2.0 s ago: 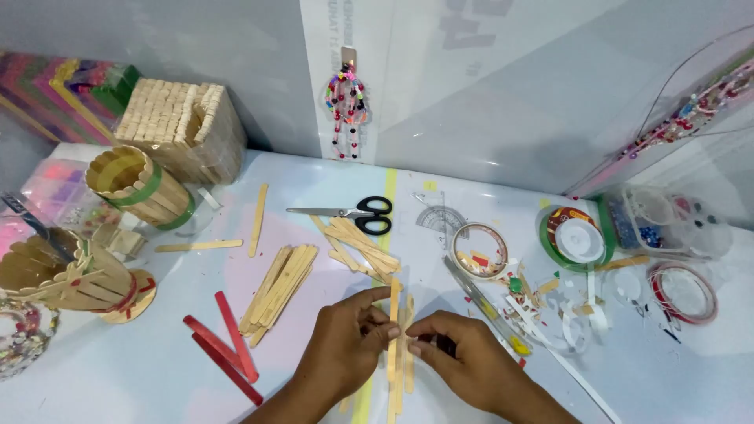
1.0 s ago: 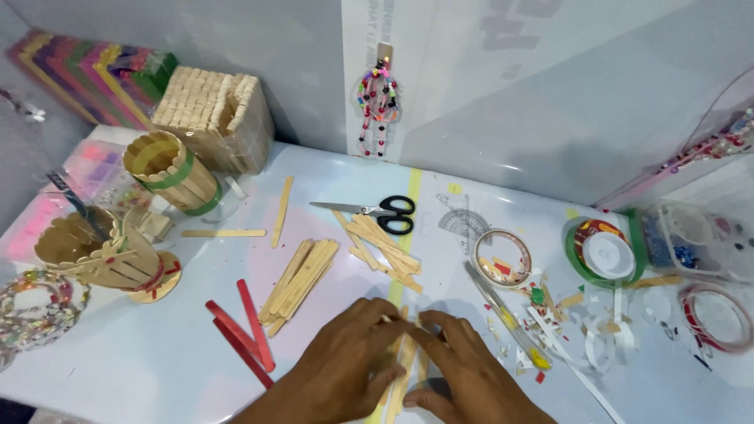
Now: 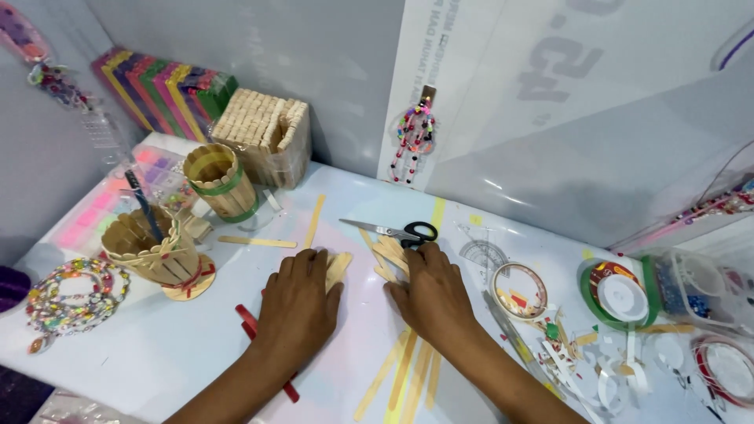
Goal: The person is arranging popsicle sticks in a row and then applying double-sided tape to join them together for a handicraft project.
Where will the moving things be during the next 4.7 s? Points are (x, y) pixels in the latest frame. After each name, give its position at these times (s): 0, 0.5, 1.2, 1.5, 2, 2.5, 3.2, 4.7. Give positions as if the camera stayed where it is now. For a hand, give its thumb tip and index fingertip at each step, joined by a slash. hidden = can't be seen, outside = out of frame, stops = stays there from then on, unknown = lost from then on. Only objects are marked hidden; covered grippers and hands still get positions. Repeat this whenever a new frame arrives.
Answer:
orange-tinted popsicle stick: (401, 372) (401, 372) (401, 372) (401, 372) (347, 332) (330, 321) (349, 315) (349, 326)
pale popsicle stick: (379, 379) (379, 379) (379, 379) (379, 379) hidden hidden hidden (336, 339)
plain wooden popsicle stick: (434, 377) (434, 377) (434, 377) (431, 389) (413, 377) (379, 330) (380, 315) (397, 297)
plain wooden popsicle stick: (417, 384) (417, 384) (417, 384) (412, 401) (403, 389) (368, 343) (370, 326) (375, 322)
small bunch of wooden popsicle sticks: (390, 256) (340, 257) (286, 254) (277, 260) stops
large bunch of wooden popsicle sticks: (330, 274) (297, 268) (258, 287) stops
left hand: (336, 287)/(325, 254) (304, 283)/(295, 250) (329, 309)/(340, 278) (343, 335)/(355, 310) (343, 368)/(365, 343) (338, 322)/(332, 291) (363, 326)/(363, 286) (361, 302)/(370, 304)
right hand: (394, 287)/(406, 253) (359, 283)/(362, 271) (420, 300)/(399, 288) (414, 369)/(405, 329) (430, 360)/(412, 343) (398, 295)/(385, 275) (375, 338)/(385, 265) (393, 330)/(394, 267)

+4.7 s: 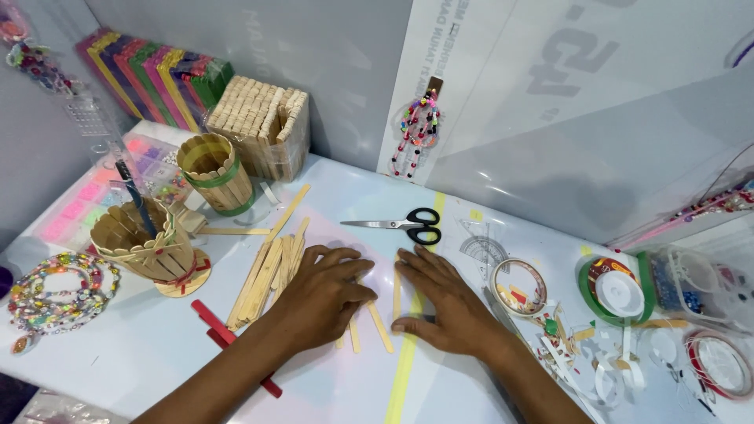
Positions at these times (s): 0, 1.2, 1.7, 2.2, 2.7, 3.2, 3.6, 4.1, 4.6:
orange-tinted popsicle stick: (352, 325) (339, 317) (349, 310) (358, 300) (368, 286) (367, 293) (363, 284) (377, 307) (379, 299)
pale popsicle stick: (338, 338) hidden hidden hidden (359, 304) (352, 302) (351, 306) (361, 323) (362, 291)
plain wooden popsicle stick: (377, 320) (382, 301) (381, 301) (380, 302) (382, 306) (383, 301) (390, 299) (392, 289) (395, 288)
plain wooden popsicle stick: hidden (352, 309) (359, 307) (365, 301) (374, 307) (376, 301) (381, 300) (384, 289) (388, 287)
left hand: (362, 300)/(372, 302) (360, 300)/(363, 259) (367, 333)/(362, 276) (374, 328)/(374, 269) (372, 326)/(374, 271) (364, 326)/(368, 275) (357, 311)/(358, 269) (362, 304)/(374, 270) (369, 312)/(372, 267)
right hand: (395, 329)/(396, 265) (389, 336)/(387, 269) (383, 338)/(380, 279) (384, 338)/(380, 278) (383, 337)/(381, 279) (377, 340)/(372, 300) (389, 335)/(384, 293) (388, 325)/(381, 285) (389, 325)/(383, 282)

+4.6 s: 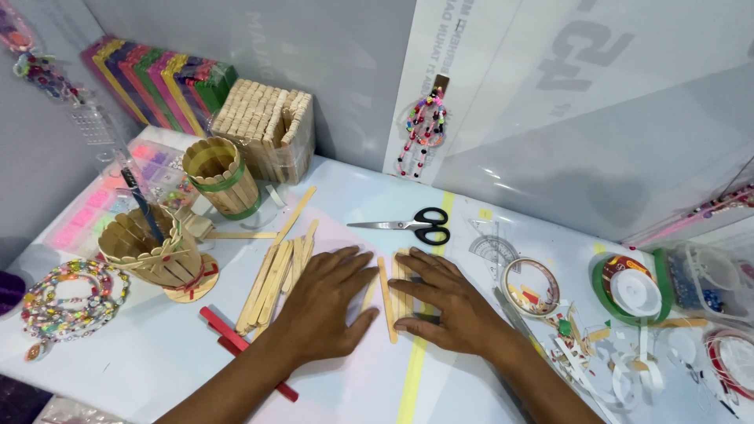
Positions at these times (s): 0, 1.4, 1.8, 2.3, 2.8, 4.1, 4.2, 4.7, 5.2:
orange-tinted popsicle stick: (386, 300) (341, 309) (345, 325) (352, 354) (337, 221) (418, 263) (409, 261) (390, 267) (417, 258)
pale popsicle stick: (369, 294) (326, 265) (324, 277) stops
left hand: (376, 314)/(378, 268) (320, 257)/(334, 249) (369, 292)/(370, 293) (298, 377)/(284, 408) (307, 259)/(309, 295) (383, 295)/(384, 318) (399, 284)/(398, 301) (381, 311)/(383, 316) (400, 312)/(400, 315)
right hand: (397, 327)/(390, 283) (357, 275)/(355, 275) (383, 290)/(378, 297) (400, 335)/(385, 320) (354, 383)/(341, 342) (435, 223)/(427, 238) (416, 233)/(419, 257) (392, 246)/(395, 262) (407, 290)/(422, 311)

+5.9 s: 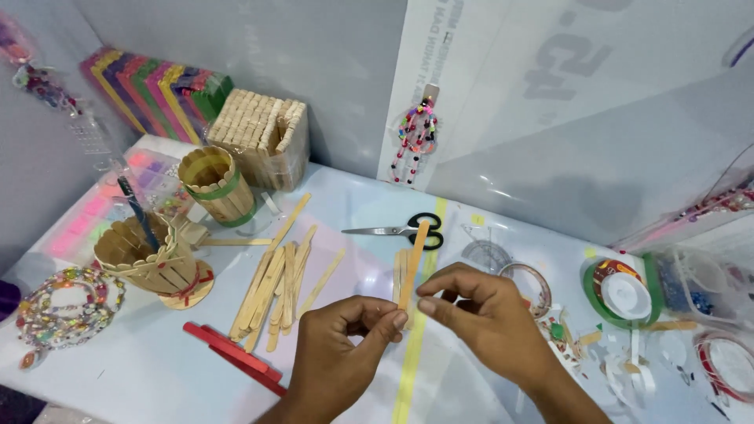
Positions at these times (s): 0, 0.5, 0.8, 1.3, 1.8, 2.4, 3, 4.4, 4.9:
orange-tinted popsicle stick: (413, 266) (419, 272) (457, 263) (372, 293) (379, 293) stops
left hand: (403, 316)/(403, 317) (408, 322)/(408, 325) (424, 376)/(424, 387) (360, 305)/(361, 271) (380, 322)/(377, 266) (385, 325)/(388, 270) (390, 324)/(392, 277) stops
right hand: (422, 301)/(419, 298) (462, 269)/(447, 259) (450, 256)/(450, 280) (381, 273)/(390, 268) (403, 314)/(396, 271) (398, 316)/(391, 273) (402, 311)/(395, 284) (401, 318)/(397, 288) (402, 318)/(395, 289)

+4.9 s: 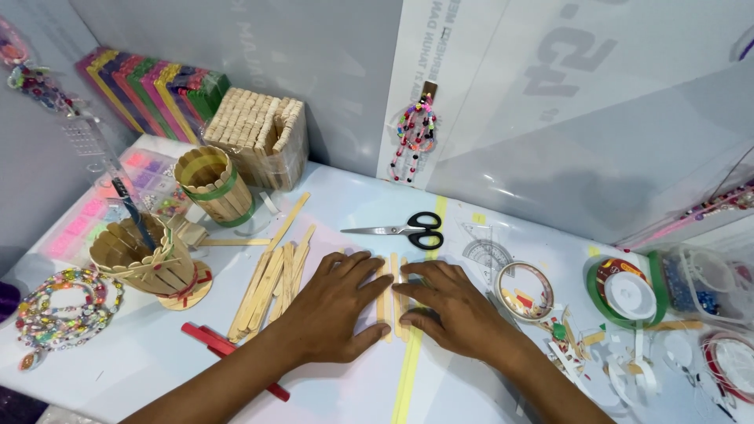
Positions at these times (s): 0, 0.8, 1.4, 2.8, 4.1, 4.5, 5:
right hand: (401, 319)/(395, 290) (401, 322)/(399, 269) (399, 313)/(394, 273) (398, 317)/(394, 277) stops

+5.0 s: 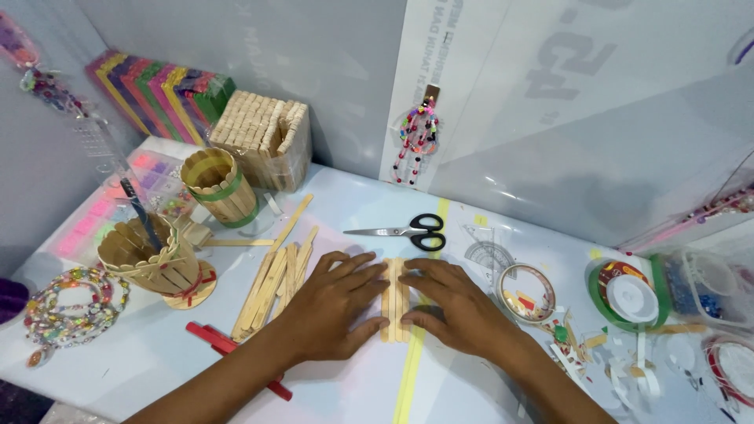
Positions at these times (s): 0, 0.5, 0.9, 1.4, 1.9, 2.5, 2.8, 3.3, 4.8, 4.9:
pale popsicle stick: hidden (331, 273) (353, 280) (359, 300) (372, 301) stops
left hand: (385, 318)/(388, 281) (329, 288)/(313, 296) (355, 292)/(332, 307) (361, 312)/(367, 268) (376, 320)/(377, 272) (382, 328)/(386, 276) (383, 329)/(388, 277) (382, 333)/(386, 279) (283, 279)/(281, 277) (283, 279)/(280, 278)
right hand: (405, 319)/(401, 279) (426, 307)/(420, 274) (426, 308)/(420, 277) (403, 319)/(398, 279) (397, 322)/(390, 288) (397, 320)/(392, 280) (397, 322)/(393, 284) (394, 326)/(391, 287) (420, 303)/(415, 272) (421, 303)/(415, 272)

